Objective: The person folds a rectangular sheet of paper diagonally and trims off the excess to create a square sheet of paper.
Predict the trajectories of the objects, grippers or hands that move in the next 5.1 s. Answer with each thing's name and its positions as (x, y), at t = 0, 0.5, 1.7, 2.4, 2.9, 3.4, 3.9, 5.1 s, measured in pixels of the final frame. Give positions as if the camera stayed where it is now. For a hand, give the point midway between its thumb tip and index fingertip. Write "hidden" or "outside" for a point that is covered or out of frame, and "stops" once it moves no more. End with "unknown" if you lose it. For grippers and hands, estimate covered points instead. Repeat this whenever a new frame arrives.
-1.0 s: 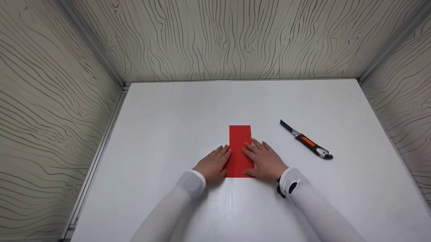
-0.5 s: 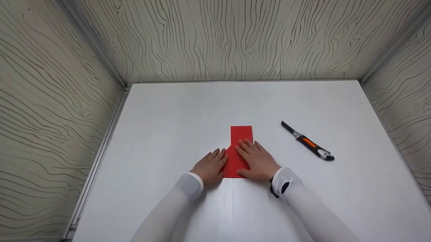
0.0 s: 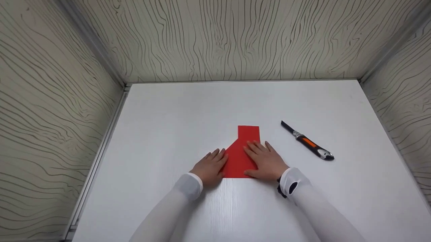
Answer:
narrow red paper strip: (250, 151) (267, 151) (275, 152) stops
red square paper sheet: (234, 160) (234, 160) (234, 160) (238, 161) (238, 156) (237, 152) (233, 148) (232, 150)
right hand: (250, 165) (266, 165) (256, 155) (253, 152) (255, 147) (257, 143) (260, 147) (260, 154)

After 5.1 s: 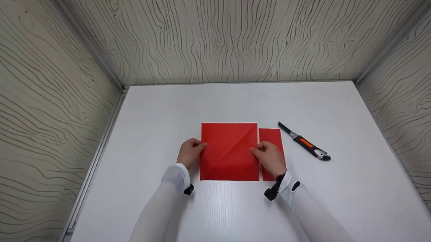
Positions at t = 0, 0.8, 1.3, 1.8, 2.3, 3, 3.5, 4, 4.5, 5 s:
left hand: (211, 150) (212, 153) (212, 154) (212, 154) (226, 155) (226, 175) (226, 175) (226, 176) (225, 176) (213, 185)
right hand: (258, 155) (258, 158) (257, 151) (252, 152) (252, 151) (251, 151) (231, 174) (243, 158) (251, 146) (251, 146)

